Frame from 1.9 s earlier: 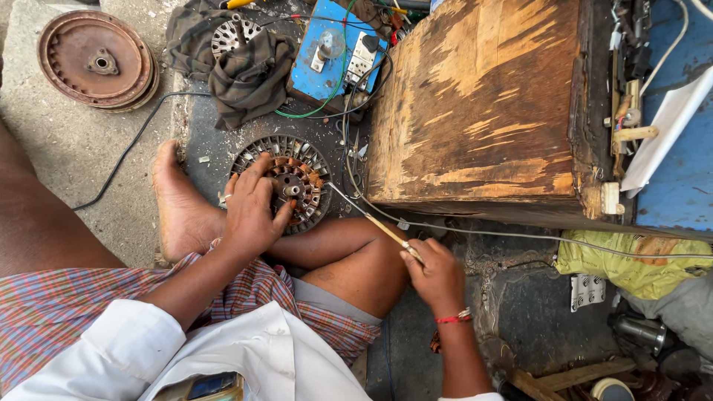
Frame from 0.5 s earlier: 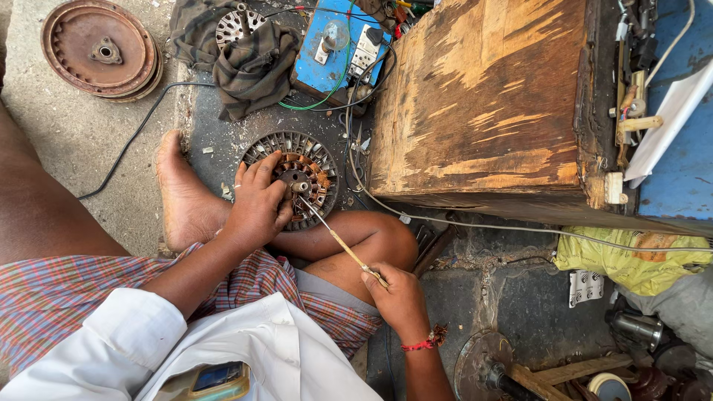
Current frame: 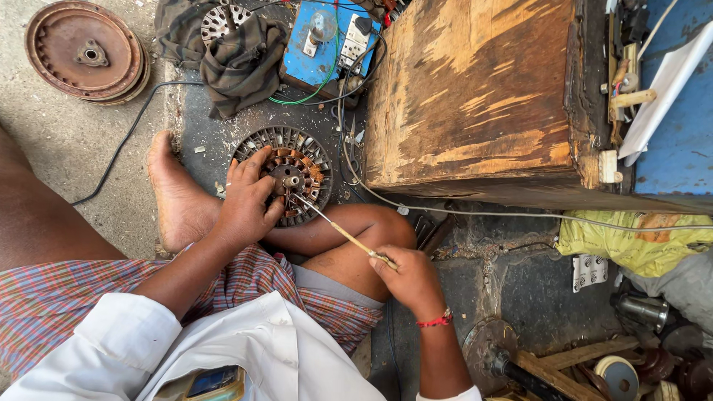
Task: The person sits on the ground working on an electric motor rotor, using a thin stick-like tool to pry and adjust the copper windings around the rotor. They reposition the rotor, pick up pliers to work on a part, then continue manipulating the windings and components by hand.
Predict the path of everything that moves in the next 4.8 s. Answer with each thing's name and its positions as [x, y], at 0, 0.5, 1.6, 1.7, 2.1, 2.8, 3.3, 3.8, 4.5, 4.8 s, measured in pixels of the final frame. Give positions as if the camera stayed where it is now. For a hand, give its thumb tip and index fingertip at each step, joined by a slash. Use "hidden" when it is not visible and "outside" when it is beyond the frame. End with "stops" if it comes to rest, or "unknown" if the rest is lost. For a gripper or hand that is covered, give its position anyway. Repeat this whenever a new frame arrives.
long thin screwdriver: [343, 232] [345, 226] [296, 244] [296, 242] [290, 245] [285, 242] [304, 227] [334, 200] [342, 229] [343, 231]
left hand: [284, 200]/[277, 189] [284, 203]/[278, 176] [296, 217]/[278, 146] [293, 217]/[279, 145] [285, 216]/[290, 159] [279, 222]/[291, 156] [278, 220]/[276, 138] [281, 222]/[278, 141] [286, 201]/[282, 188] [287, 196]/[281, 187]
right hand: [371, 259]/[374, 252] [377, 249]/[378, 243] [301, 284]/[304, 284] [302, 284]/[303, 284] [296, 292]/[291, 296] [283, 287]/[275, 301] [309, 268]/[307, 276] [366, 231]/[375, 228] [363, 262]/[370, 262] [362, 266]/[368, 265]

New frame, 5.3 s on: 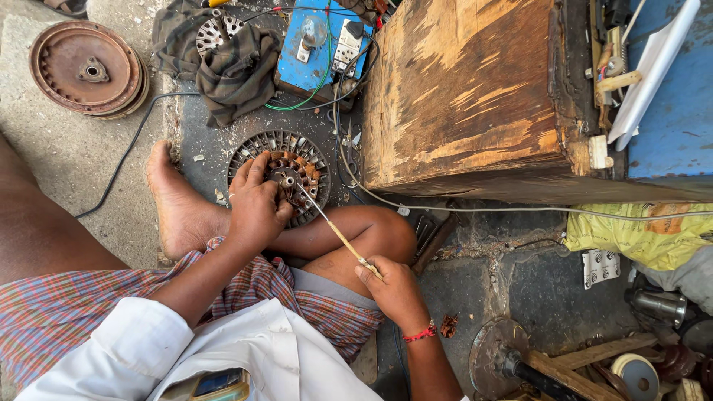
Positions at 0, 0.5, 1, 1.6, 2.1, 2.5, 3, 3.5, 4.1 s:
long thin screwdriver: [338, 232] [336, 207] [347, 192] hidden hidden hidden hidden hidden hidden
left hand: [286, 201]/[278, 194] [284, 206]/[277, 199] [281, 219]/[271, 181] [290, 231]/[278, 155] [295, 226]/[285, 156] [292, 230]/[284, 158] [286, 225]/[279, 184] [281, 224]/[279, 191] [278, 225]/[277, 187]
right hand: [358, 268]/[363, 266] [347, 242]/[352, 242] [356, 210]/[364, 210] [290, 200]/[302, 196] [296, 207]/[304, 208] [308, 214]/[310, 215] [303, 205]/[298, 205] [293, 196]/[300, 194] [291, 200]/[301, 201]

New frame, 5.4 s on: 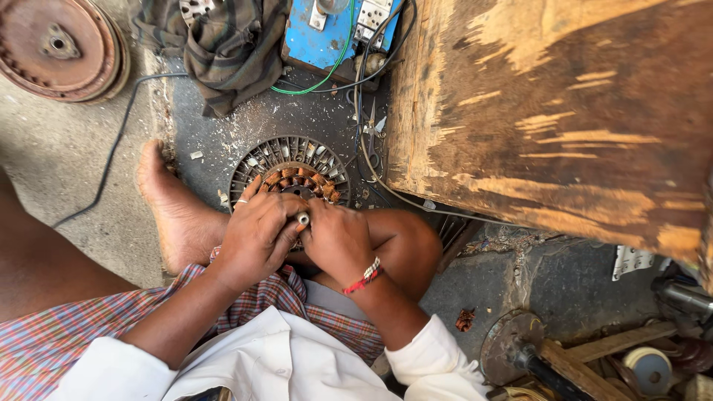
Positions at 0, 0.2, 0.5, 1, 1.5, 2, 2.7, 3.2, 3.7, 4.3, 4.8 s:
motor rotor with copper windings: [297, 200] [296, 196] [297, 183] [303, 177] [296, 179] [296, 177] [276, 176] [276, 176] [280, 178] [276, 178] [283, 178]
left hand: [300, 225]/[302, 208] [301, 213]/[300, 199] [299, 179]/[294, 167] [312, 172]/[305, 160] [309, 188]/[290, 152] [289, 187]/[274, 147] [256, 185]/[253, 171] [257, 181]/[253, 163] [259, 184]/[257, 169] [246, 184]/[248, 167] [257, 189]/[255, 170]
right hand: [304, 220]/[313, 214] [300, 210]/[309, 209] [298, 191]/[303, 190] [304, 188]/[310, 184] [302, 188]/[303, 172] [309, 147]/[318, 156] [270, 166]/[284, 167] [269, 168]/[283, 169] [272, 167]/[285, 169] [263, 180]/[282, 173] [277, 179]/[286, 173]

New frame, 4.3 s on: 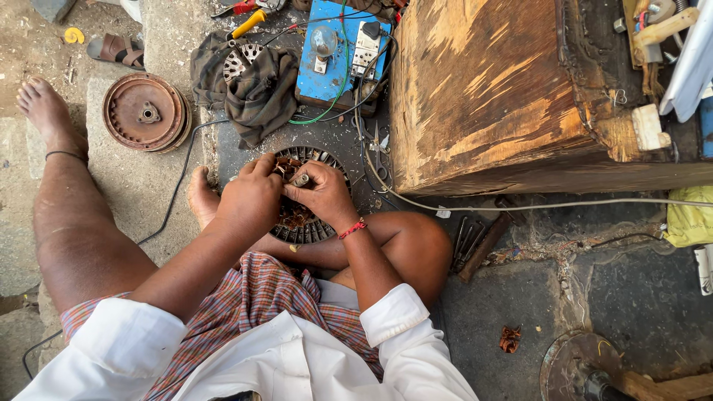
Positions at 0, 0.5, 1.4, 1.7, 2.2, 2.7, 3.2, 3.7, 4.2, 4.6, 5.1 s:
left hand: [270, 198]/[272, 184] [279, 201]/[277, 185] [270, 197]/[270, 181] [219, 147]/[207, 139] [288, 207]/[284, 190] [285, 202]/[282, 187] [285, 210]/[279, 191] [267, 181]/[257, 166] [282, 203]/[282, 190] [287, 200]/[283, 187] [293, 209]/[285, 190]
right hand: [280, 188]/[296, 183] [293, 189]/[301, 184] [296, 183]/[304, 181] [296, 181]/[303, 179] [295, 186]/[304, 183] [294, 189]/[302, 184] stops

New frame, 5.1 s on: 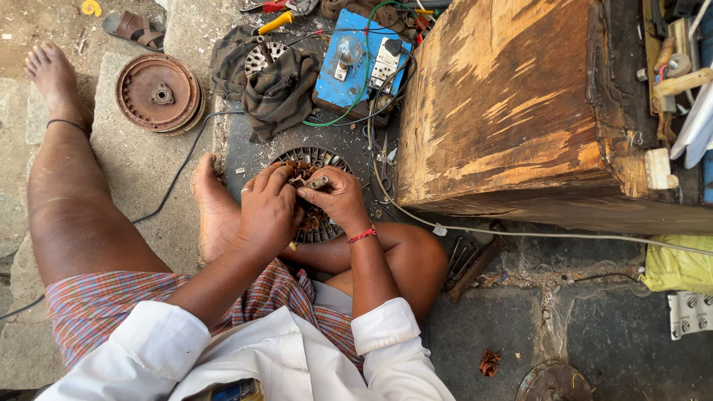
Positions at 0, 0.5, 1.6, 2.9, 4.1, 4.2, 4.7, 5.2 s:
left hand: [298, 209]/[292, 188] [289, 221]/[282, 205] [289, 209]/[274, 194] [239, 120]/[230, 118] [289, 208]/[284, 191] stops

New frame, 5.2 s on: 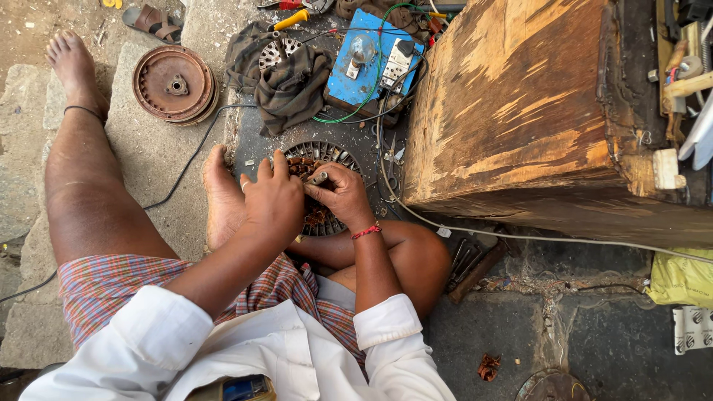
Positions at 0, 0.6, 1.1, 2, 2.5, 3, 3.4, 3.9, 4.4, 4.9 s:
left hand: [294, 203]/[289, 186] [287, 215]/[283, 196] [258, 135]/[245, 126] [297, 199]/[292, 180] [296, 203]/[290, 186] [293, 201]/[294, 186] [293, 199]/[292, 178] [295, 206]/[292, 185] [288, 208]/[283, 188] [291, 204]/[291, 185]

